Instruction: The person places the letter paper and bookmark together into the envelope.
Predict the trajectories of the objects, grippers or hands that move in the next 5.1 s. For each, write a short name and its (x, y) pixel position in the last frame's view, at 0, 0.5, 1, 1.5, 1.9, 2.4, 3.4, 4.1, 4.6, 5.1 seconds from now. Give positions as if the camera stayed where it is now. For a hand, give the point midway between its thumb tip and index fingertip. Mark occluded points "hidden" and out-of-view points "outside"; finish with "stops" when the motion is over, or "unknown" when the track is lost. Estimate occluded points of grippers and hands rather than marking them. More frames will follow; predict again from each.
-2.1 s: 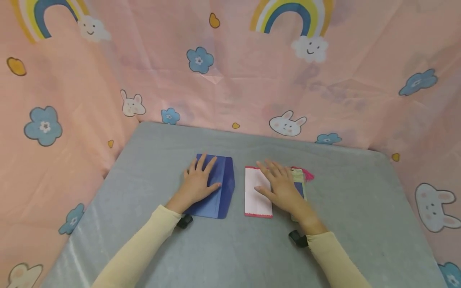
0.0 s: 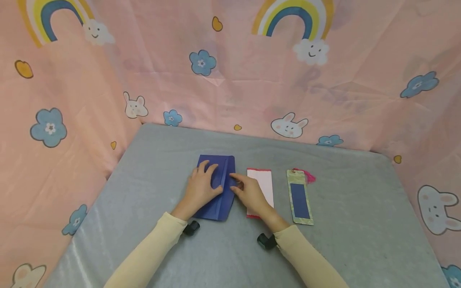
left hand: (226, 175) (232, 176) (235, 183) stops
right hand: (236, 180) (242, 180) (244, 180) (245, 181) (244, 181) (253, 176) (277, 180) (272, 185) stops

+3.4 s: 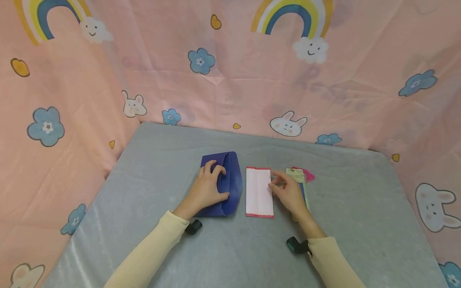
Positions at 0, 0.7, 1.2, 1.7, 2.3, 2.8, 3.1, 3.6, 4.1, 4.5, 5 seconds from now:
folded white letter paper with red edges: (259, 192) (259, 192) (259, 193) (260, 192) (258, 193) (258, 193) (258, 193) (260, 191) (261, 182) (257, 183) (249, 184)
right hand: (276, 178) (271, 183) (270, 184) (272, 184) (270, 184) (271, 185) (271, 183) (271, 184) (277, 174) (271, 175) (263, 176)

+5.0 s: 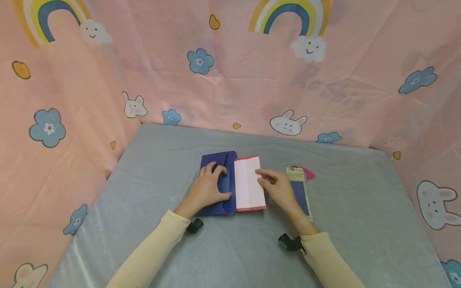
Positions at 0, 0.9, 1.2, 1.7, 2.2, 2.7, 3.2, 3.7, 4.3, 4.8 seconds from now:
folded white letter paper with red edges: (249, 183) (245, 185) (244, 187) (242, 186) (241, 187) (241, 187) (240, 184) (240, 184) (237, 184) (236, 185)
right hand: (263, 175) (259, 176) (258, 178) (257, 179) (256, 180) (255, 179) (253, 176) (255, 176) (253, 178) (252, 179)

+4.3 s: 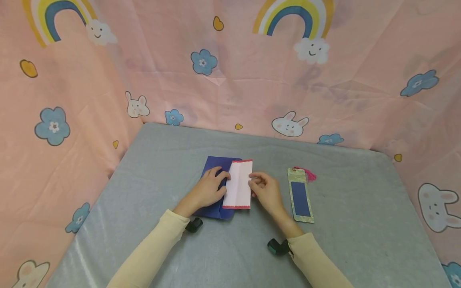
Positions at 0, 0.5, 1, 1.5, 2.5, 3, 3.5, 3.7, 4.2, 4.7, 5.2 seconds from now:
right hand: (255, 179) (254, 180) (252, 179) (249, 179) (249, 179) (248, 180) (248, 180) (247, 180) (246, 178) stops

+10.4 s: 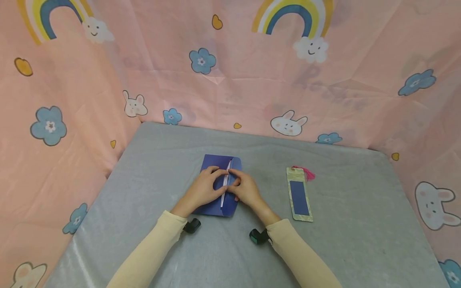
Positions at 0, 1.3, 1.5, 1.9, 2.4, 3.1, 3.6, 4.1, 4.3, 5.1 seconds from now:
right hand: (234, 178) (234, 178) (234, 178) (239, 175) (251, 172) (277, 175) (295, 178) (305, 182) (306, 184) (303, 187)

